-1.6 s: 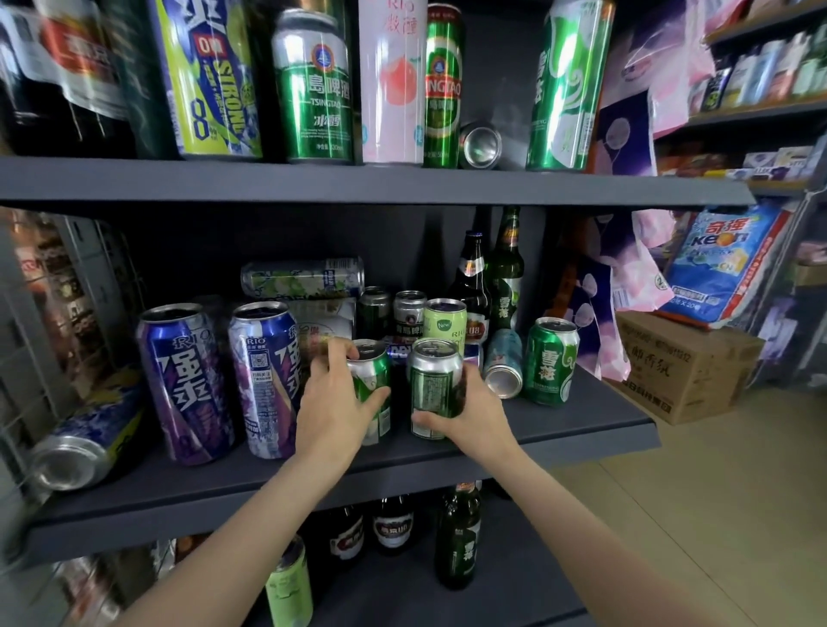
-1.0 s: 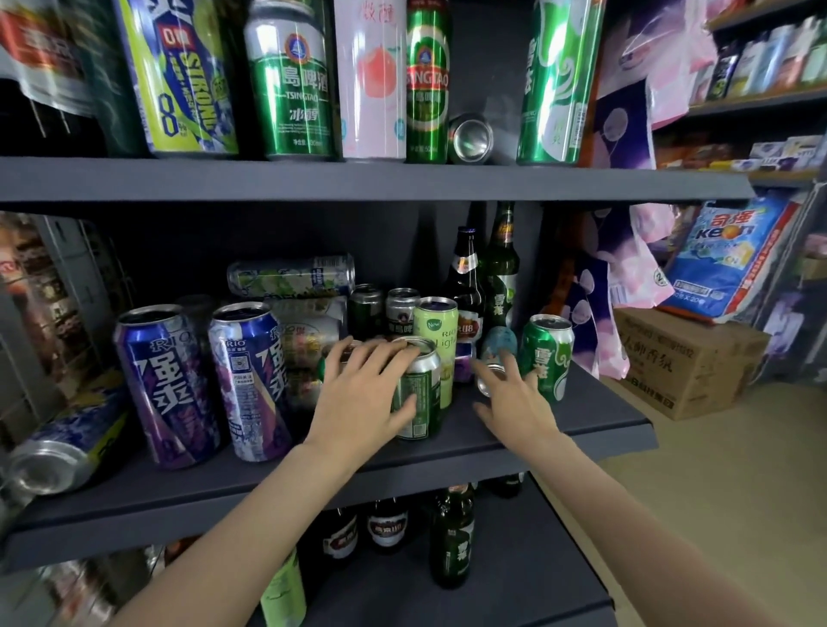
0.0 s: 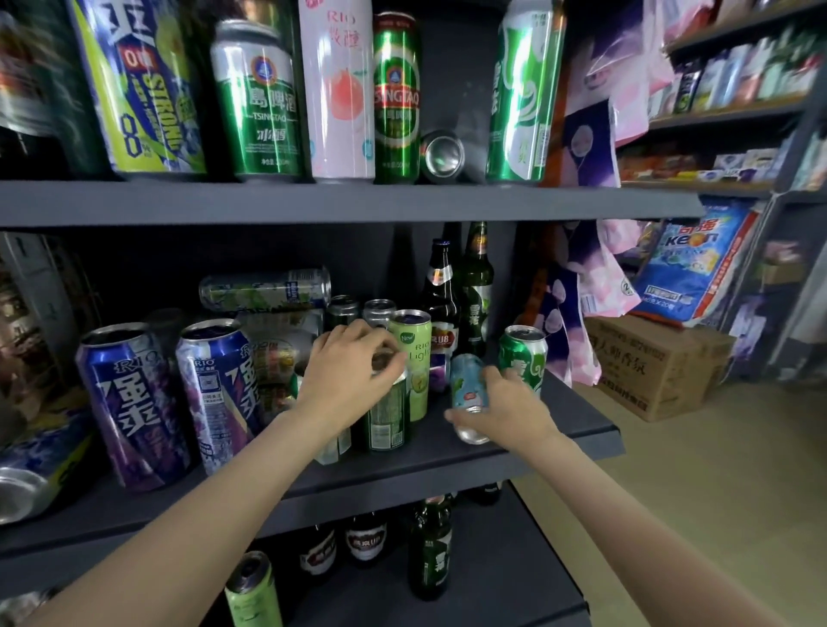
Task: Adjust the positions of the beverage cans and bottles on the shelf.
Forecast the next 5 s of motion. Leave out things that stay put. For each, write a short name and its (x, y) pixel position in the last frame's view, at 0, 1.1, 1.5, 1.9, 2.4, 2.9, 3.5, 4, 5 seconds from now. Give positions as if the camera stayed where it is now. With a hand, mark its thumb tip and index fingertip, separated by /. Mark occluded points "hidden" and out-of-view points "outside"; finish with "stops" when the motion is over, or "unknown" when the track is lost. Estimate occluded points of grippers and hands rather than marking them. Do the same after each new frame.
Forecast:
brown beer bottle with blue cap: (439, 308) (463, 290) (526, 328) (433, 586) (368, 584) (365, 562) (364, 555) (365, 541) (366, 551)
light green RIO can: (253, 592) (253, 592) (253, 592) (253, 592) (258, 601) (257, 608) (257, 609) (257, 610) (316, 611)
left hand: (405, 349)/(398, 344) (414, 332)/(423, 302) (400, 342)/(405, 323) (295, 596)/(312, 563) outside/(250, 576) outside/(237, 593) outside/(244, 567) (254, 611)/(252, 555) (321, 602)/(331, 536)
right hand: (445, 410)/(479, 370) (433, 316)/(464, 273) (485, 370)/(525, 300) outside/(432, 547) (346, 612)/(376, 549) (354, 592)/(389, 528) (354, 584)/(390, 523) (354, 566)/(389, 511) outside/(321, 550)

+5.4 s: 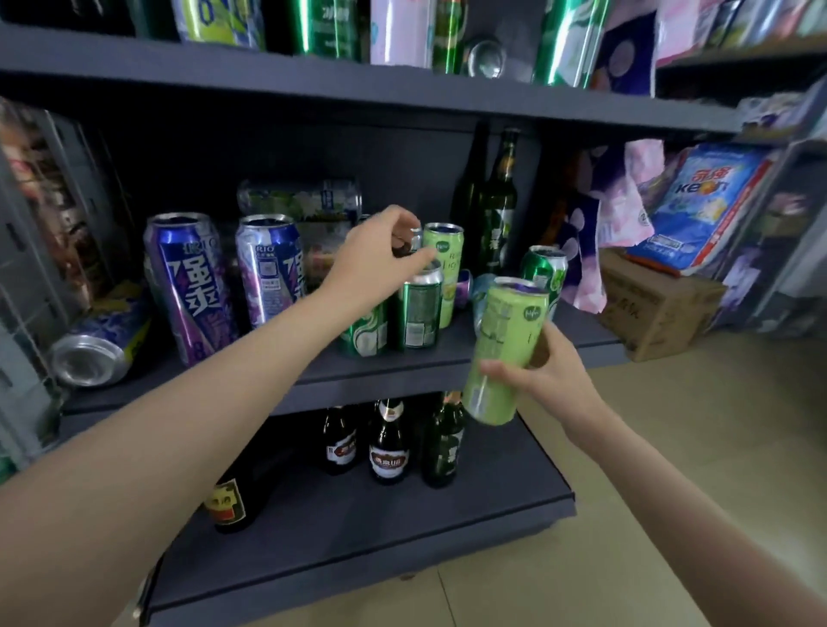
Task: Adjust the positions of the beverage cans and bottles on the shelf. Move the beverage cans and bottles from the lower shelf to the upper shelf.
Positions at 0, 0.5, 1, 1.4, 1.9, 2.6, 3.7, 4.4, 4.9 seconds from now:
light green RIO can: (505, 352) (538, 310) (585, 285) (700, 162) outside hidden outside hidden hidden
light green RIO can: (443, 271) (443, 276) (491, 243) (549, 223) hidden hidden hidden hidden hidden
left hand: (437, 246)/(422, 227) (461, 253)/(425, 230) (517, 244)/(496, 193) (601, 170)/(586, 122) unknown
right hand: (477, 367)/(499, 323) (510, 315)/(535, 284) (554, 303)/(586, 256) (647, 188)/(698, 123) unknown

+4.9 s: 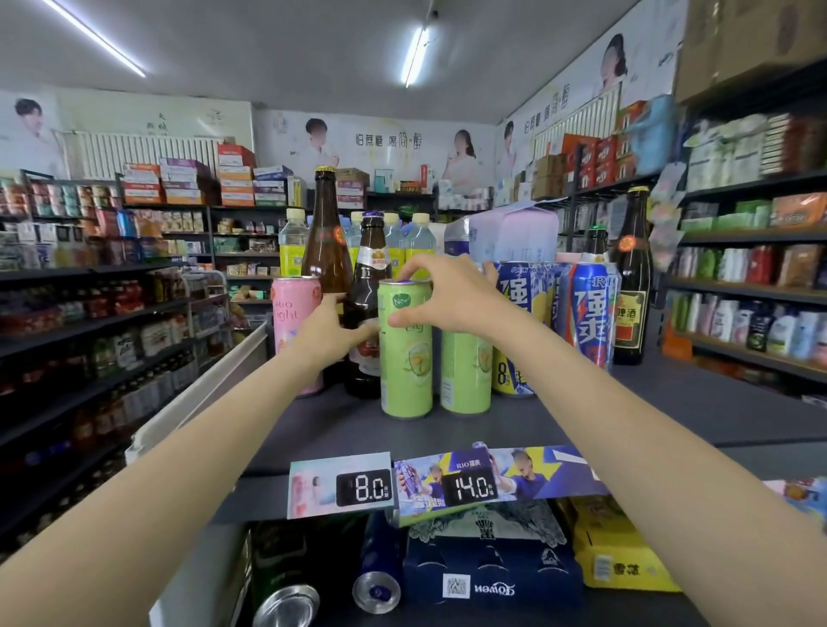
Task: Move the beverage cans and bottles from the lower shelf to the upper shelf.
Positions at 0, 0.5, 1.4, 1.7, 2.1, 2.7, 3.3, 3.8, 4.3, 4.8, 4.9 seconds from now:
light green RIO can: (406, 348) (417, 346) (431, 398) (431, 398) (431, 398) hidden hidden hidden hidden hidden hidden
brown beer bottle with blue cap: (367, 310) (368, 313) (346, 320) (396, 283) outside outside outside outside outside outside outside
left hand: (380, 319)/(344, 291) (391, 331)/(341, 305) (378, 382)/(339, 332) (429, 376)/(388, 285) outside outside outside outside outside outside outside
right hand: (382, 313)/(399, 276) (407, 315)/(414, 280) (442, 302)/(443, 263) (477, 287)/(479, 262) outside outside outside outside outside outside outside

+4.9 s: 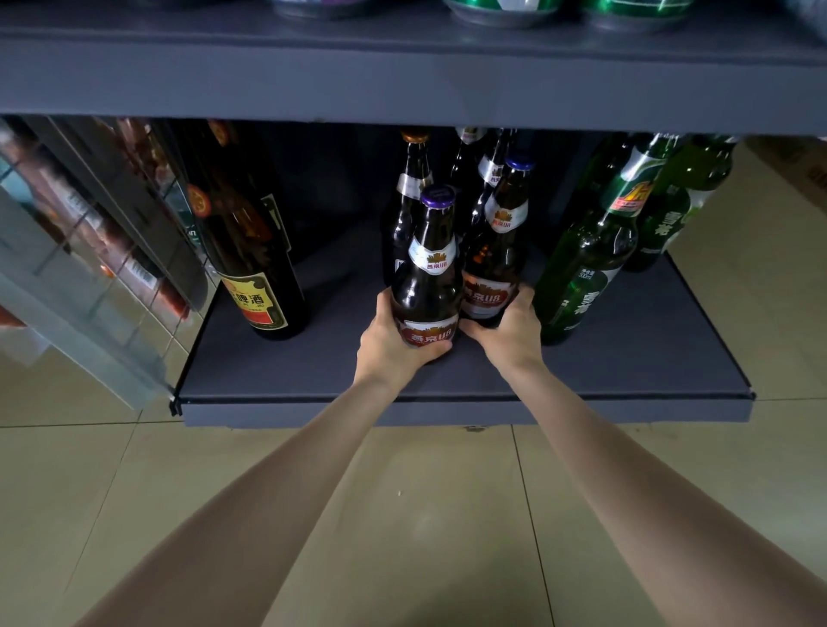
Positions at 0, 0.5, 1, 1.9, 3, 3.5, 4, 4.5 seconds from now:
brown beer bottle with blue cap: (428, 278) (416, 267) (414, 263) (411, 243) (415, 248) (426, 264) stops
green glass beer bottle: (592, 249) (592, 249) (592, 249) (592, 249) (617, 248) (648, 253) stops
left hand: (453, 339)/(407, 293) (443, 324)/(394, 282) (439, 319)/(394, 276) (427, 302)/(384, 267) (435, 321)/(433, 281) (481, 133)/(541, 65) outside unknown
right hand: (458, 321)/(510, 283) (471, 302)/(510, 284) (474, 303)/(510, 285) (494, 325)/(517, 312) (583, 305)/(632, 274) outside outside unknown

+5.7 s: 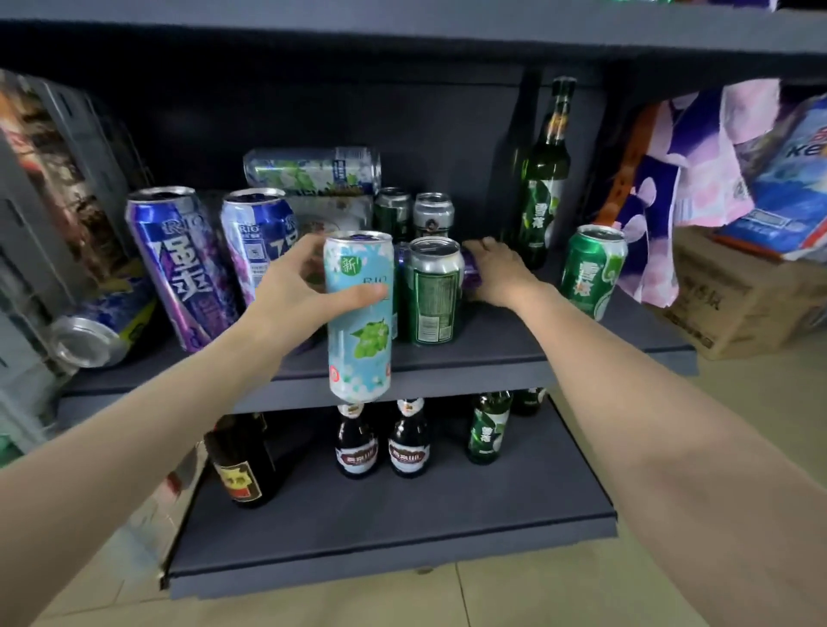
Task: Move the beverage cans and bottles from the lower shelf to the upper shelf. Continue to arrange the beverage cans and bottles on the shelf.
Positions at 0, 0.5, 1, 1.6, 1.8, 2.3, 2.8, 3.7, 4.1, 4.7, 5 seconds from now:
light blue can with green grapes: (359, 317) (384, 333) (520, 201) hidden hidden hidden hidden hidden hidden hidden hidden
purple and blue RIO can: (465, 268) (523, 327) (773, 191) hidden hidden hidden hidden hidden hidden hidden hidden
left hand: (384, 283)/(358, 247) (413, 301)/(386, 266) (575, 169)/(594, 106) unknown
right hand: (458, 295)/(464, 244) (509, 343)/(528, 340) (788, 288)/(811, 189) unknown

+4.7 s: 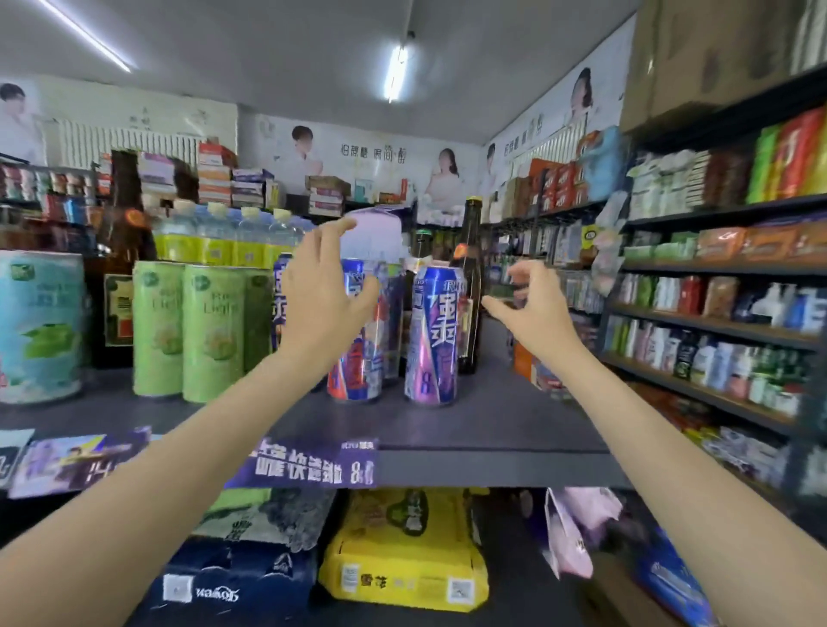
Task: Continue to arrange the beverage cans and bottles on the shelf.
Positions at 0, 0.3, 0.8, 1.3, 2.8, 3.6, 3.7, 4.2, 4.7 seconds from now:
tall brown beer bottle with yellow label: (468, 291) (468, 291) (469, 296) (598, 300) outside outside outside outside outside
left hand: (371, 272)/(351, 224) (465, 300)/(436, 251) (466, 305)/(445, 257) (398, 340)/(378, 294) outside outside outside outside outside
right hand: (482, 295)/(507, 270) (464, 294)/(494, 279) (443, 300)/(479, 286) (544, 325)/(590, 281) outside outside outside outside outside

